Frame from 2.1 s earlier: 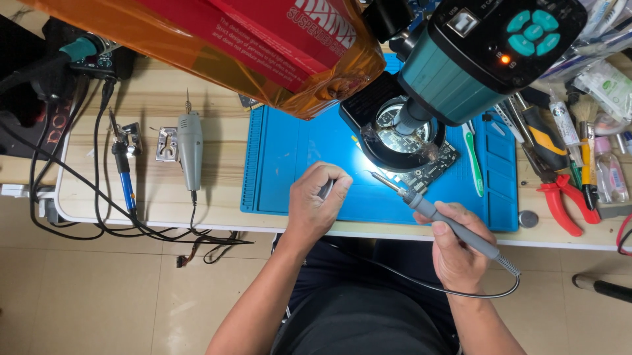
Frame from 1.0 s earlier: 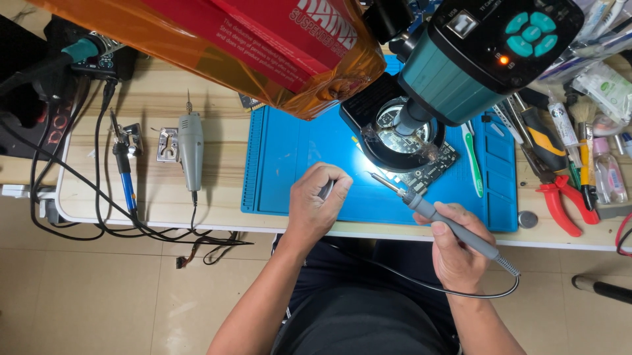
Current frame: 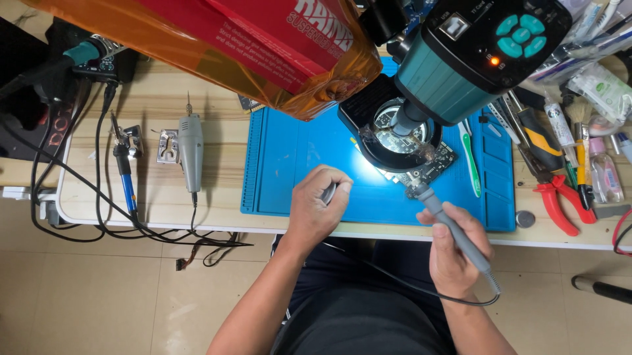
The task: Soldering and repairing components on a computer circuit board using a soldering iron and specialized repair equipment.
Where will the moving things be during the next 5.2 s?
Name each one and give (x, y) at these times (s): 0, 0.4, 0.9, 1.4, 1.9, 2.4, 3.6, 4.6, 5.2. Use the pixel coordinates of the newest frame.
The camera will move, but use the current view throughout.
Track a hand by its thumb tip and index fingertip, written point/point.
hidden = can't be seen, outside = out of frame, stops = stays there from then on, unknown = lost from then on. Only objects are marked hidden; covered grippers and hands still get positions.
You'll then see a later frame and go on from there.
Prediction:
grey soldering iron: (446, 221) (464, 213) (463, 201) (461, 200) (461, 194) (457, 193) stops
white solder wire spool: (328, 192) (349, 179) (351, 172) (350, 172) (350, 174) (349, 169) (352, 174) stops
left hand: (346, 184)/(351, 189) (361, 166)/(364, 162) (357, 160)/(357, 169) (357, 163)/(362, 162) (357, 166)/(356, 169) (356, 161)/(355, 161) (356, 165)/(354, 172) stops
right hand: (440, 227)/(446, 206) (459, 209)/(457, 197) (451, 195)/(448, 184) (449, 193)/(443, 181) (449, 186)/(445, 179) (445, 184)/(440, 176) (441, 192)/(436, 181) stops

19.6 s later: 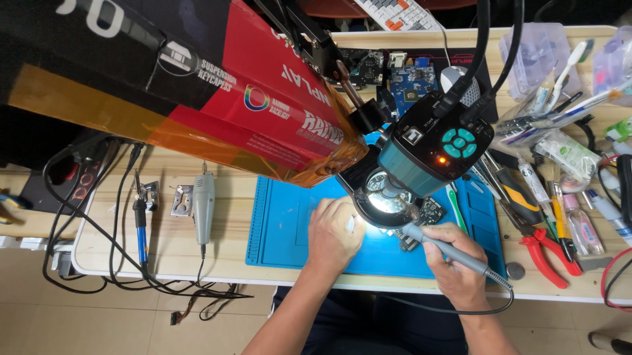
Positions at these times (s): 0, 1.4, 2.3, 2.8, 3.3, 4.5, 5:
white solder wire spool: (350, 225) (293, 221) (283, 204) stops
blue and white flux syringe: hidden hidden hidden hidden (324, 193) (377, 237) (377, 252)
left hand: (352, 219)/(349, 225) (298, 207)/(299, 214) (346, 167)/(338, 156) (346, 179)/(339, 173) (338, 192)/(332, 192) (398, 230)/(394, 236) (400, 245)/(401, 246)
right hand: (427, 243)/(423, 233) (434, 242)/(433, 231) (443, 239)/(441, 229) (444, 239)/(442, 229) (441, 239)/(439, 233) (413, 241)/(418, 229) (414, 240)/(418, 232)

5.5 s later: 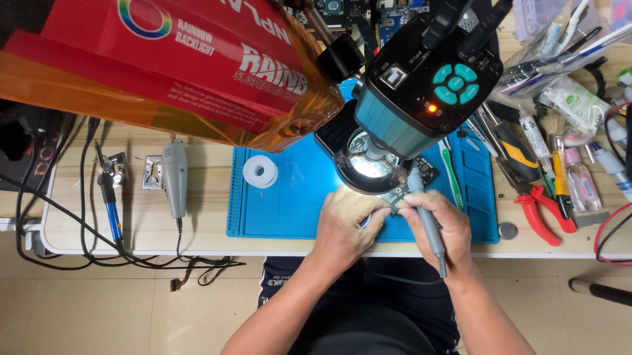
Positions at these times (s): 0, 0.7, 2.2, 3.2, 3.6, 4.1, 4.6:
grey soldering iron: (424, 209) (435, 213) (436, 210) (427, 206) (435, 212) (430, 217) (429, 218)
blue and white flux syringe: (364, 220) (328, 189) (351, 212) (368, 220) (336, 196) (333, 187) (332, 191)
left hand: (388, 208)/(387, 208) (333, 183)/(335, 189) (370, 200)/(370, 203) (392, 206)/(393, 208) (347, 184)/(343, 192) (341, 181)/(338, 184) (338, 179)/(336, 190)
right hand: (402, 209)/(405, 197) (416, 209)/(415, 195) (415, 203)/(416, 185) (406, 204)/(410, 195) (418, 207)/(411, 187) (414, 207)/(408, 183) (412, 209)/(411, 204)

